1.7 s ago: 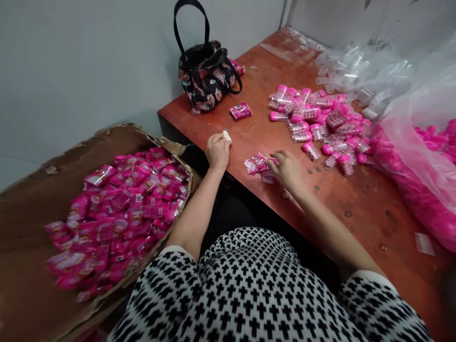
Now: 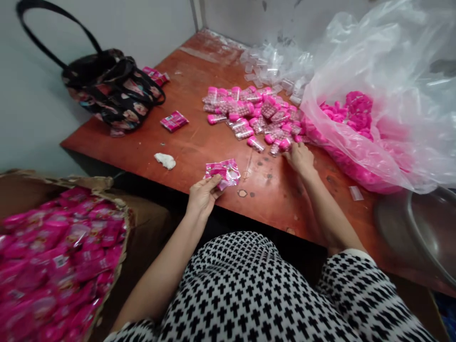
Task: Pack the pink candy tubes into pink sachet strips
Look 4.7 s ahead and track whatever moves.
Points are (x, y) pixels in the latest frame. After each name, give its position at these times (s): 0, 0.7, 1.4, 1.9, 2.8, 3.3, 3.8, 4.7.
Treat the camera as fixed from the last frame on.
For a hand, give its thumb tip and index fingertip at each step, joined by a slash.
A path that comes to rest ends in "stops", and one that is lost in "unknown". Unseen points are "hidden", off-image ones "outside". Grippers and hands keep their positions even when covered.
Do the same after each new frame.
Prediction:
pink-capped candy tube: (289, 148) (231, 193) (253, 186) (234, 194) (233, 189) (227, 188) (224, 189) hidden
left hand: (221, 174)/(218, 178) (211, 172)/(213, 177) (208, 175)/(209, 178) (215, 175)/(216, 178) (231, 180)/(229, 185) (227, 179)/(227, 182) (223, 183)/(227, 187) (213, 181)/(210, 172)
right hand: (286, 152)/(292, 146) (234, 192)/(233, 194) (253, 188)/(257, 183) (232, 193)/(234, 192) (231, 192)/(235, 191) (233, 193)/(238, 187) (230, 196)/(235, 192) (231, 187)/(235, 190)

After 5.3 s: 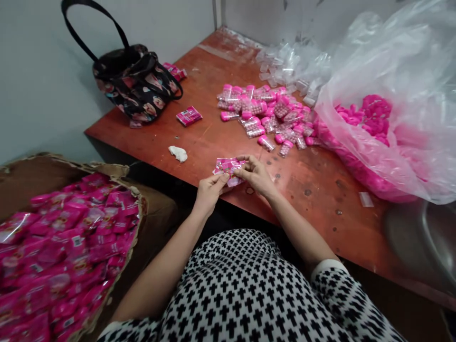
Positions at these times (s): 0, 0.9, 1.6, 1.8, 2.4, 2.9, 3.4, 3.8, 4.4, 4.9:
pink-capped candy tube: (266, 143) (247, 180) (240, 184) (240, 184) (239, 181) (234, 182) hidden hidden hidden hidden
right hand: (234, 171)/(236, 162) (250, 177)/(249, 184) (240, 185)/(239, 187) (240, 185)/(239, 188) (239, 184)/(238, 188) (239, 186)/(244, 180) (240, 176)/(244, 180) (238, 175)/(240, 177) (248, 160)/(250, 158) (283, 151)/(286, 156)

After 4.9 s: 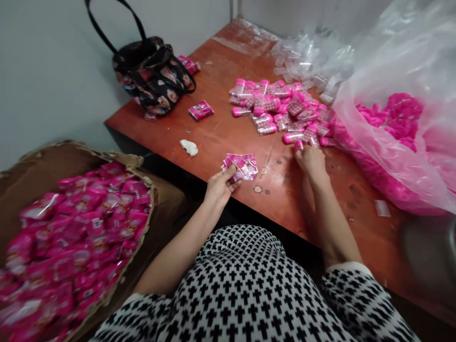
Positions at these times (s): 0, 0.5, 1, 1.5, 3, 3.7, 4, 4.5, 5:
pink-capped candy tube: (299, 148) (248, 184) (249, 183) (243, 180) hidden hidden hidden hidden hidden
pink-capped candy tube: (292, 138) (292, 138) (292, 138) (292, 138) (292, 138) (290, 137) (286, 136) (247, 184) (245, 183)
pink printed sachet sleeve: (233, 169) (234, 165) (241, 160) (236, 162) hidden hidden hidden hidden hidden
left hand: (236, 166)/(234, 169) (236, 164)/(235, 166) (247, 169)/(246, 169) (244, 169)/(244, 175) (230, 170)/(234, 169) (241, 171)/(238, 174) (233, 164)/(231, 168) (234, 163)/(232, 166) (241, 165)/(239, 167)
right hand: (294, 150)/(296, 156) (247, 186)/(248, 190) (247, 185)/(247, 188) (247, 185)/(250, 180) (238, 168)/(243, 165) (288, 140)/(284, 134) (288, 142)/(287, 142) (251, 182)/(250, 180) (246, 183)/(246, 179)

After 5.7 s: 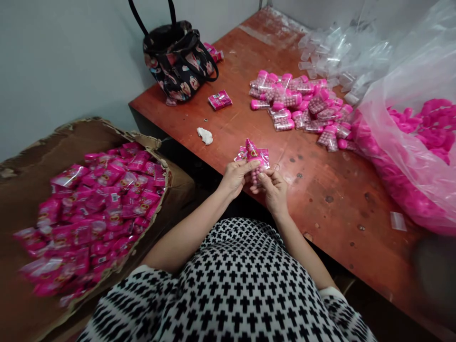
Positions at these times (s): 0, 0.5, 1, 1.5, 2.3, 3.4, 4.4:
pink-capped candy tube: (257, 176) (255, 177) (256, 175) (253, 178) (255, 180) (278, 187) (283, 187)
pink printed sachet sleeve: (252, 155) (251, 153) (248, 153) (248, 159) (246, 160) (264, 162) (252, 168)
left hand: (261, 161)/(258, 167) (259, 165)/(259, 171) (257, 163)/(257, 170) (261, 167)/(260, 175) (252, 165)/(250, 171) (270, 174)/(267, 177) (251, 163)/(248, 166)
right hand: (260, 174)/(260, 173) (259, 176)/(259, 175) (259, 177)/(259, 176) (259, 180)/(258, 179) (259, 181)/(258, 179) (269, 164)/(273, 155) (279, 193)/(279, 194)

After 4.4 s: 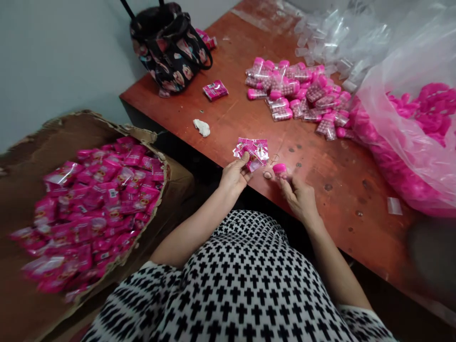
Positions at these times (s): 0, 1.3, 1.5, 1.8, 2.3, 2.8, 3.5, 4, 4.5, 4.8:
pink-capped candy tube: (282, 175) (266, 176) (266, 175) (267, 173) (268, 173) (269, 167) hidden hidden hidden hidden
pink printed sachet sleeve: (250, 158) (262, 152) (262, 150) (263, 151) (266, 149) (263, 155) hidden hidden hidden hidden
left hand: (250, 152)/(247, 156) (268, 160)/(264, 166) (269, 160)/(263, 164) (271, 160)/(267, 164) (271, 161)/(267, 168) (271, 166)/(268, 172) (228, 151)/(224, 141) (245, 152)/(248, 149) (245, 153)/(248, 147) (239, 155)/(241, 148)
right hand: (278, 182)/(278, 183) (267, 180)/(264, 180) (267, 178)/(263, 181) (268, 176)/(264, 179) (270, 173)/(265, 177) (274, 173)/(277, 170) (262, 159)/(264, 164) (258, 153)/(260, 159) (251, 153)/(258, 147) (243, 149)/(251, 139)

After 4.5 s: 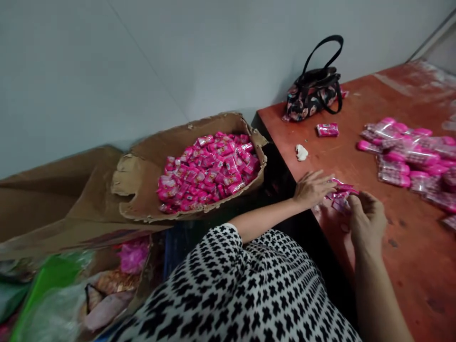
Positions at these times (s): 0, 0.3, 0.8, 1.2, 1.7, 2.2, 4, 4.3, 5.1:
pink-capped candy tube: (430, 181) (430, 181) (430, 181) (418, 177) (391, 213) (363, 221) hidden (361, 215) (354, 213)
pink printed sachet sleeve: (343, 190) (343, 189) (339, 192) (335, 187) (334, 186) (342, 191) (361, 194) (359, 193) (354, 197)
left hand: (333, 192)/(338, 188) (336, 191)/(337, 187) (346, 199)/(338, 200) (343, 189)/(331, 191) (341, 185)/(339, 186) (349, 191)/(345, 193) (369, 205)/(360, 211) (367, 208)/(356, 214) (366, 211)/(355, 218)
right hand: (349, 196)/(355, 195) (345, 189)/(353, 184) (361, 185)/(359, 187) (387, 168)/(407, 175) (386, 210)/(384, 206) (356, 222)/(368, 215) unknown

